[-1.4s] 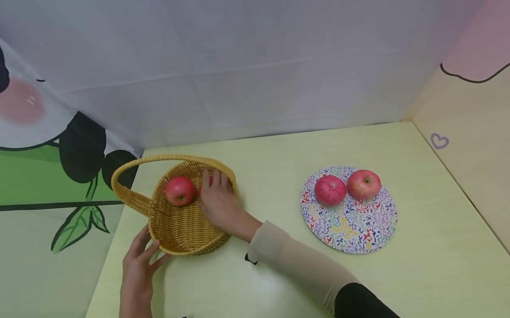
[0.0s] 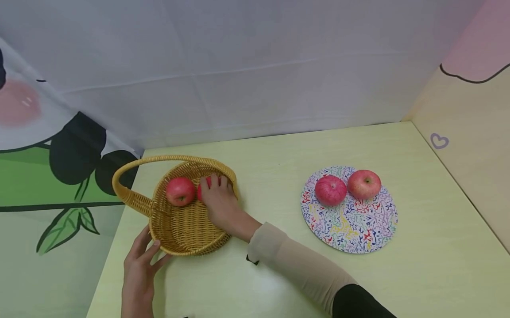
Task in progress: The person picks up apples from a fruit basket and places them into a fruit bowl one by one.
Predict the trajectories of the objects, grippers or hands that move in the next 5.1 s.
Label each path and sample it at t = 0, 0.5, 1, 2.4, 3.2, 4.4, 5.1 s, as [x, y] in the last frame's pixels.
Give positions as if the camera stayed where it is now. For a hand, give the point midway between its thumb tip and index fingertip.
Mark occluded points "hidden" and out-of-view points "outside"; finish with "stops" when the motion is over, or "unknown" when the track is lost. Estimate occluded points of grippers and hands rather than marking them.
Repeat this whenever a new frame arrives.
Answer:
red apple: [208, 189] [207, 191] [205, 193] [200, 207] [243, 211] [317, 205] [351, 209]
right hand: [202, 190] [202, 188] [199, 191] [192, 206] [232, 213] [306, 201] [341, 202]

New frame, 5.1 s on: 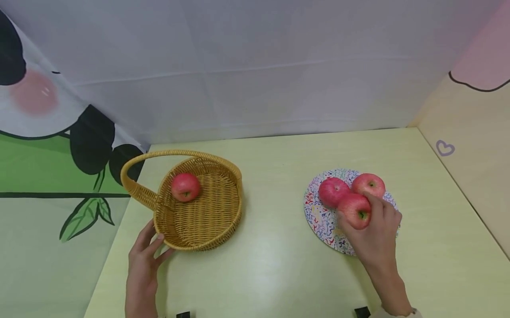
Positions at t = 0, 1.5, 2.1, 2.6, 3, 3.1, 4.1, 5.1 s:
red apple: [355, 211] [367, 217] stops
right hand: [344, 204] [359, 209] [362, 204] [346, 207] [324, 210] [316, 209] [255, 201] [201, 198]

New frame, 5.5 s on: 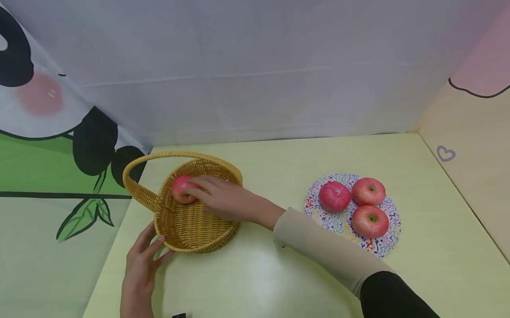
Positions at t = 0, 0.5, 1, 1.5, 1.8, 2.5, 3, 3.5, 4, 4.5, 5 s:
red apple: [186, 189] [186, 189] [186, 189] [185, 190] [186, 190] [186, 190] [184, 194] [182, 199] [186, 207] [210, 209] [244, 209]
right hand: [188, 195] [182, 187] [177, 189] [175, 190] [174, 189] [177, 186] [179, 190] [177, 199] [182, 207] [205, 210] [237, 211]

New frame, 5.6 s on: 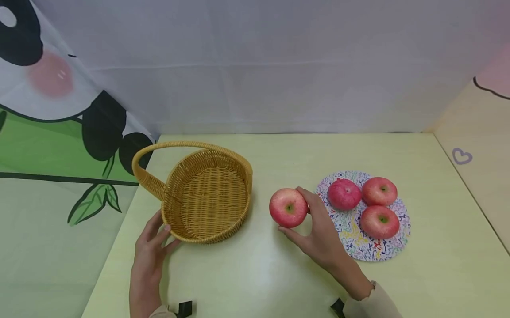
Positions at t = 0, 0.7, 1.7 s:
red apple: [288, 208] [330, 215] [338, 222]
right hand: [281, 210] [320, 217] [331, 221]

